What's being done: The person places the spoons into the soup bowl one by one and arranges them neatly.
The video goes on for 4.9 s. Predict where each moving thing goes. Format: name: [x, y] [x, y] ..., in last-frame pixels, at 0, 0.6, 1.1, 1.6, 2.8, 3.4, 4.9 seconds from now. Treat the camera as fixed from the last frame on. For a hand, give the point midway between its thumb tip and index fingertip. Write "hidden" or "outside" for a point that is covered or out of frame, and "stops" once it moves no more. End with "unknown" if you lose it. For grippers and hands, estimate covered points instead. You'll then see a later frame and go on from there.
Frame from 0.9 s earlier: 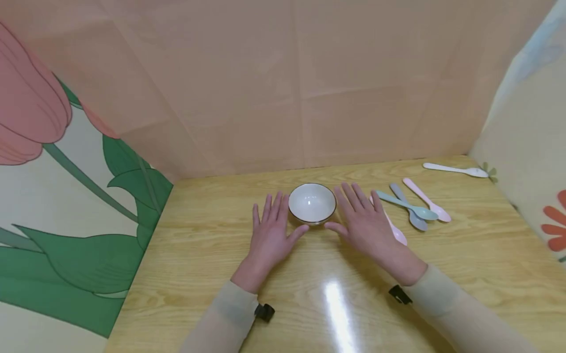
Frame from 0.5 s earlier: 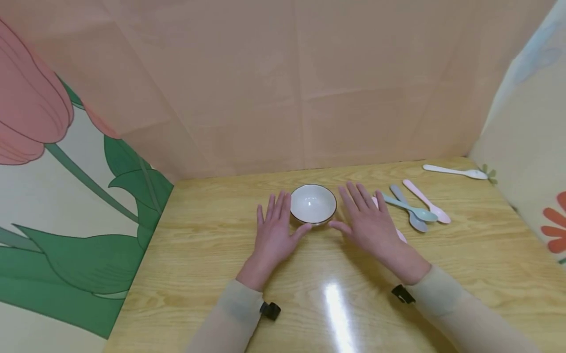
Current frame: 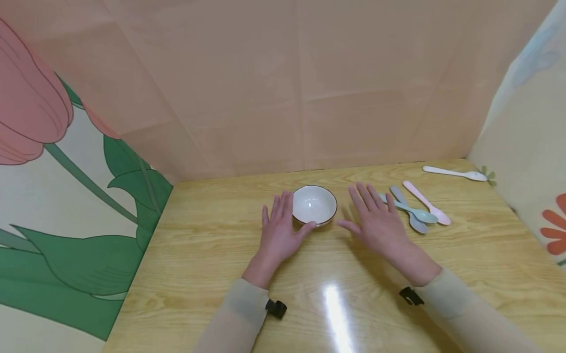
pink plastic spoon: [389, 222] [389, 222] [389, 222] [389, 222] [389, 222] [387, 221] [368, 207]
right hand: [356, 205] [373, 203] [388, 202] [395, 204] [390, 209] [391, 211] [374, 194]

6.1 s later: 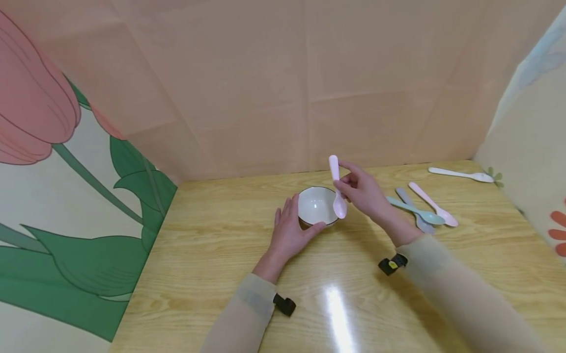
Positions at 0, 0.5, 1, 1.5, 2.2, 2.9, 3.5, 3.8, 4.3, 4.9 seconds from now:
pink plastic spoon: [337, 186] [321, 188] [313, 194] [310, 197] stops
right hand: [346, 172] [330, 174] [321, 180] [318, 182] [317, 186] [319, 186] [332, 180] [340, 181] [361, 183] [391, 183]

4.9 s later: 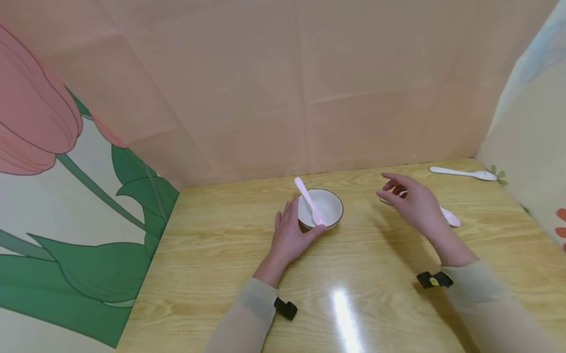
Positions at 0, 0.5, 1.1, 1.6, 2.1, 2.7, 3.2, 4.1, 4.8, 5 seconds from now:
teal plastic spoon: [412, 210] [412, 210] [412, 210] [412, 210] [412, 210] [412, 210] [411, 209] [412, 201] [393, 196] [384, 195]
right hand: [391, 183] [416, 188] [424, 194] [419, 200] [416, 202] [415, 206] [416, 207] [417, 198] [397, 187] [390, 186]

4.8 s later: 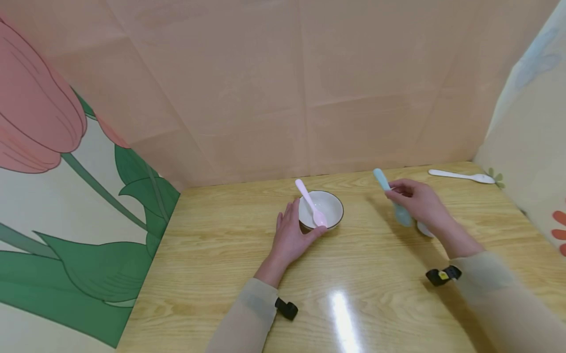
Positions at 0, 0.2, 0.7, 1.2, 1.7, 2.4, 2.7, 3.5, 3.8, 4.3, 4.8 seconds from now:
teal plastic spoon: [393, 197] [384, 196] [365, 191] [346, 188] [331, 189] [317, 196] [315, 198] [315, 200] stops
right hand: [397, 189] [389, 187] [372, 182] [353, 180] [338, 180] [326, 187] [325, 188] [324, 190] [324, 192] stops

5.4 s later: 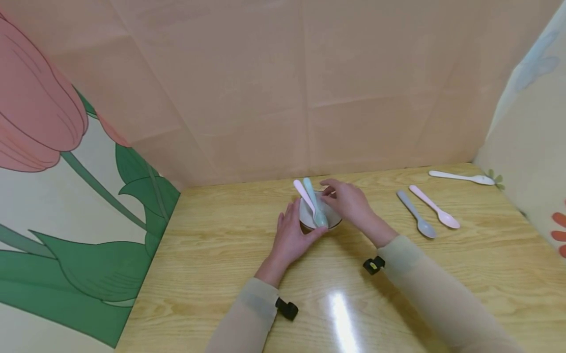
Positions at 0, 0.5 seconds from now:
right hand: [331, 191] [349, 182]

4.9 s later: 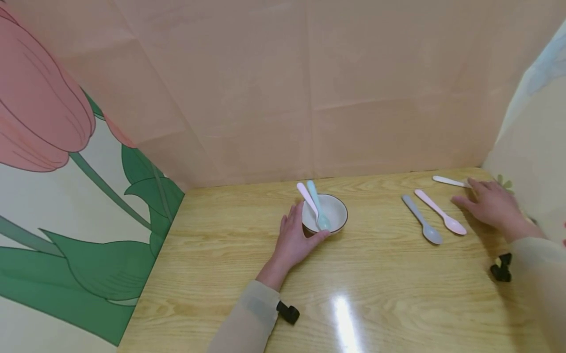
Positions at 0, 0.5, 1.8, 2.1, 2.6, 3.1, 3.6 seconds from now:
white plastic spoon: [465, 185] [464, 195] [458, 199] [462, 198] [457, 198] [448, 192] [433, 188]
right hand: [474, 186] [472, 189] [469, 192] [471, 194] [468, 192] [457, 186] [442, 180]

